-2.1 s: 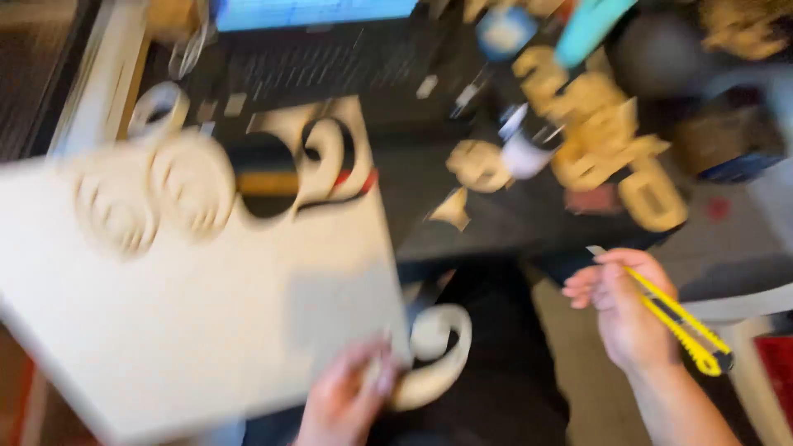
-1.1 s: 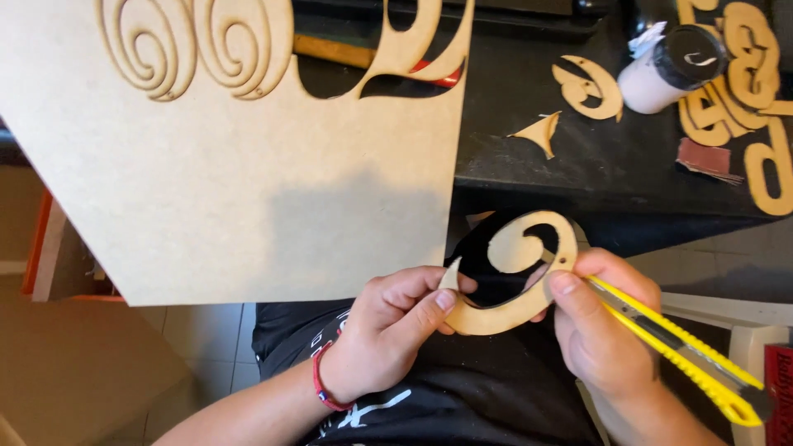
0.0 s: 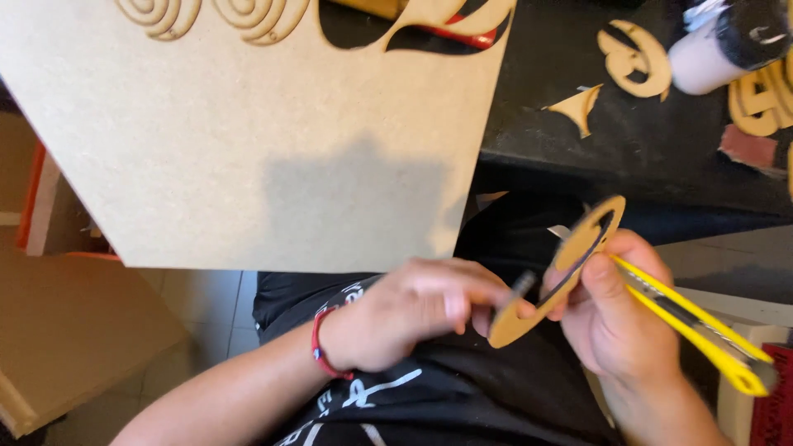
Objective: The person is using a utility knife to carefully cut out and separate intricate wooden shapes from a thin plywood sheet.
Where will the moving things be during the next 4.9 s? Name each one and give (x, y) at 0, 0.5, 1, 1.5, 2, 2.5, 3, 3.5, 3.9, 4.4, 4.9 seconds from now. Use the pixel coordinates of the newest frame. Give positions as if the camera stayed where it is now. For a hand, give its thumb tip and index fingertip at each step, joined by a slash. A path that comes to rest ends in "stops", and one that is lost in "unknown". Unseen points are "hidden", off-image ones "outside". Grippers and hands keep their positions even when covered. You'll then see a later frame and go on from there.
wooden spiral letter C cutout: (560, 270) (504, 232) (510, 232) (513, 238) (585, 267) outside outside outside outside outside outside
yellow utility knife: (684, 320) (642, 324) (649, 350) (563, 365) (598, 378) outside outside outside outside outside outside
left hand: (469, 309)/(515, 309) (507, 305)/(512, 274) (483, 305)/(464, 252) (435, 246)/(442, 271) (471, 224)/(455, 265) outside outside outside outside outside outside
right hand: (595, 269)/(580, 266) (569, 266)/(551, 240) (546, 276)/(572, 272) (536, 318)/(533, 300) (614, 400)/(621, 313) outside/(754, 295) outside outside outside/(782, 349) outside outside

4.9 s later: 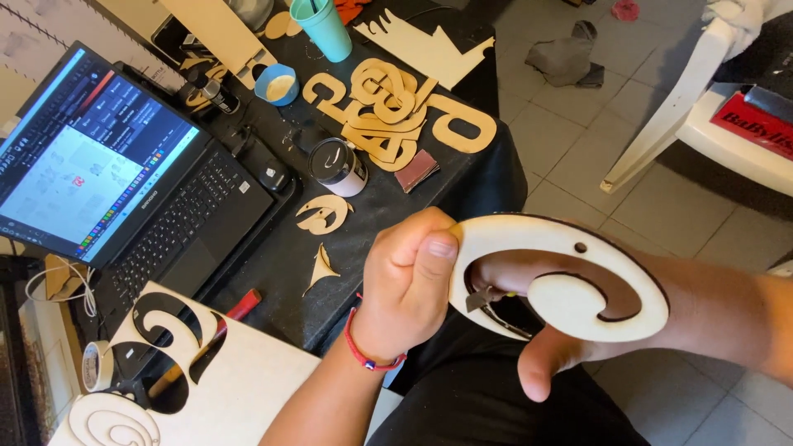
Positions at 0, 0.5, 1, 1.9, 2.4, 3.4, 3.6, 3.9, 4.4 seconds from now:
wooden spiral letter C cutout: (558, 279) (559, 290) (562, 288) (570, 281) (567, 271) (533, 263) (540, 280) (542, 287) (548, 292)
yellow utility knife: (486, 297) (482, 306) (478, 299) (496, 319) (518, 315) (509, 288) (475, 308) (487, 323) (487, 325)
left hand: (441, 230)/(455, 265) (444, 242)/(452, 267) (442, 236)/(457, 267) (443, 227)/(462, 260) (460, 234)/(461, 257) (429, 238)/(437, 264) (430, 254)/(442, 270) (428, 260)/(438, 275) (433, 264)/(442, 277)
right hand: (522, 397)/(450, 296) (525, 339)/(446, 262) (513, 361)/(459, 282) (519, 338)/(517, 306) (529, 334)/(501, 291) (542, 352)/(479, 281) (516, 347)/(503, 342) (522, 298)/(491, 328) (544, 310)/(483, 298)

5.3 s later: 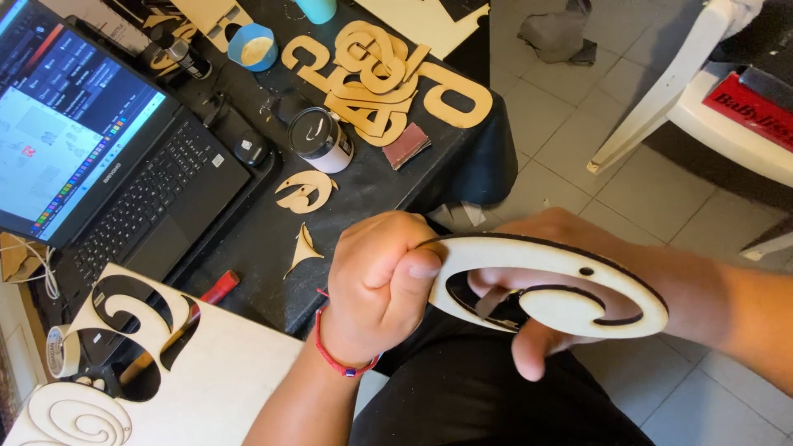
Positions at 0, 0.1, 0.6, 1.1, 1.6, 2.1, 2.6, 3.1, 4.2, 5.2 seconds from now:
wooden spiral letter C cutout: (546, 286) (549, 289) (547, 292) (481, 239) (446, 178) (460, 210) (419, 256) (408, 265) (378, 399) outside
yellow utility knife: (491, 301) (481, 308) (505, 322) (494, 223) (581, 207) (582, 179) (518, 243) (533, 251) (436, 289) (423, 436)
left hand: (422, 259)/(429, 265) (425, 260)/(431, 265) (426, 273)/(433, 272) (361, 235)/(378, 247) (393, 219)/(412, 249) (440, 266)/(439, 282) (425, 271)/(401, 258) (408, 288)/(385, 264) (349, 386)/(359, 372) outside
right hand: (519, 381)/(505, 307) (494, 375)/(506, 314) (506, 360)/(528, 304) (576, 275)/(564, 257) (538, 224)/(529, 199) (510, 204)/(503, 195) (460, 264)/(457, 252) (461, 267)/(478, 269) (446, 307)/(407, 274) outside/(427, 441)

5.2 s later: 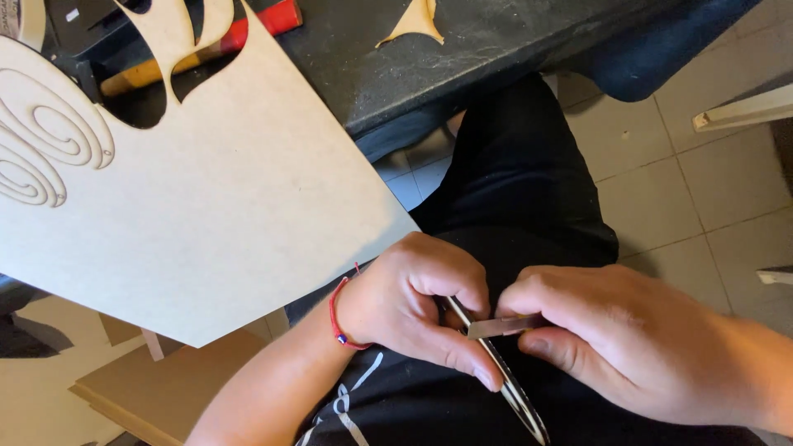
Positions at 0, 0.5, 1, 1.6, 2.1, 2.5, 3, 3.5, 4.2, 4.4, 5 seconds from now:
wooden spiral letter C cutout: (498, 369) (501, 363) (499, 357) (490, 348) (489, 344) (491, 344) (485, 331) (509, 303) (550, 287) (547, 285) (529, 288)
yellow utility knife: (511, 326) (512, 311) (501, 322) (508, 339) (509, 327) (530, 353) (516, 334) (620, 294) (588, 250) (590, 250) (594, 245)
left hand: (486, 380)/(469, 326) (492, 372)/(469, 319) (485, 364)/(462, 315) (476, 346)/(457, 310) (477, 338)/(457, 306) (482, 340)/(454, 305) (473, 317)/(449, 292) (492, 279)/(470, 267) (527, 246)/(499, 249) (525, 243)/(507, 245) (507, 247)/(492, 242)
right hand: (523, 343)/(511, 332) (528, 329)/(514, 313) (518, 340)/(493, 312) (524, 346)/(506, 320) (529, 334)/(509, 308) (545, 352)/(525, 326) (537, 341)/(513, 322) (628, 337)/(557, 286) (662, 402)/(576, 276) (666, 401)/(595, 279) (664, 413)/(604, 272)

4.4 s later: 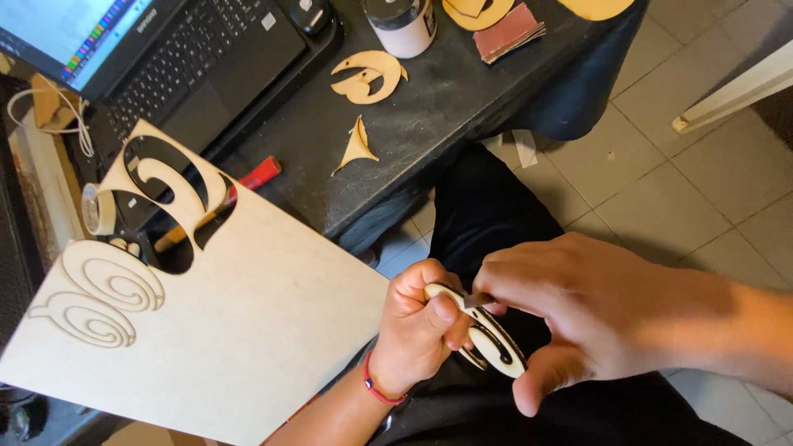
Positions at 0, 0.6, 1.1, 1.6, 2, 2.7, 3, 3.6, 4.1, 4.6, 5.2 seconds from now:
wooden spiral letter C cutout: (480, 331) (478, 335) (476, 333) (479, 337) (480, 339) (479, 351) (480, 353) (476, 344) (478, 347) (482, 345) (477, 330)
yellow utility knife: (478, 300) (478, 296) (480, 311) (478, 306) (477, 309) (472, 326) (470, 330) (479, 335) (473, 323) (480, 325) (491, 314)
left hand: (444, 303)/(449, 304) (443, 306)/(445, 302) (443, 306)/(448, 303) (444, 307)/(453, 303) (447, 310)/(453, 304) (446, 319)/(452, 314) (448, 321)/(453, 317) (448, 317)/(452, 314) (448, 321)/(451, 315) (452, 320)/(456, 315) (446, 302)/(452, 306)
right hand: (528, 409)/(505, 319) (533, 419)/(507, 312) (527, 413)/(507, 321) (530, 421)/(500, 317) (529, 425)/(499, 317) outside/(514, 324) outside/(516, 329) (518, 434)/(514, 333) (515, 438)/(513, 328) (519, 432)/(516, 328) (520, 402)/(532, 309)

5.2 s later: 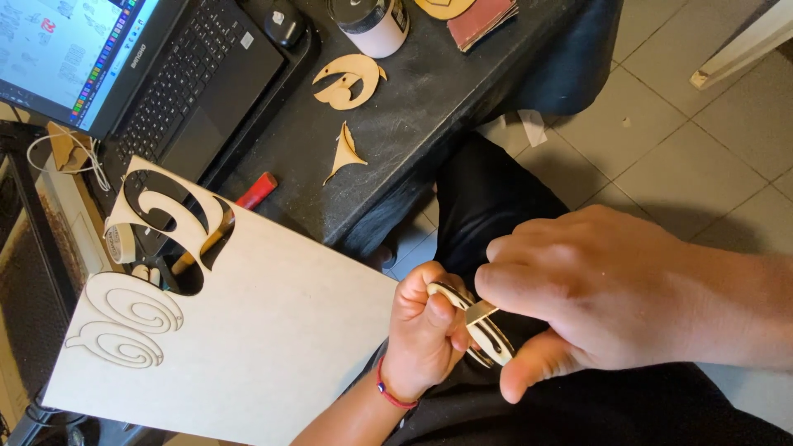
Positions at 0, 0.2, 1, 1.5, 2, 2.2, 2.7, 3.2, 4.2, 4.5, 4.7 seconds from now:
wooden spiral letter C cutout: (473, 326) (471, 325) (477, 305) (457, 312) (466, 332) (479, 337) (485, 354) (487, 358) (492, 354) (503, 371) (511, 372)
yellow utility knife: (481, 311) (477, 305) (532, 255) (498, 249) (502, 312) (504, 336) (508, 347) (512, 357) (520, 316) hidden hidden
left hand: (437, 302)/(449, 304) (435, 298)/(444, 305) (444, 308)/(471, 311) (465, 327)/(438, 318) (469, 357)/(448, 333) (481, 364)/(461, 336) (480, 394)/(466, 358) (477, 389)/(462, 355) (485, 385)/(472, 354) (492, 397)/(473, 364) (501, 396)/(479, 362)
right hand: (512, 400)/(524, 301) (510, 395)/(518, 301) (500, 269)/(501, 265) (503, 260)/(469, 260) (497, 328)/(473, 314) (498, 340)/(488, 327) (448, 355)/(495, 365) (541, 422)/(503, 346) (523, 412)/(543, 347) (534, 422)/(508, 349) (533, 423)/(536, 357)

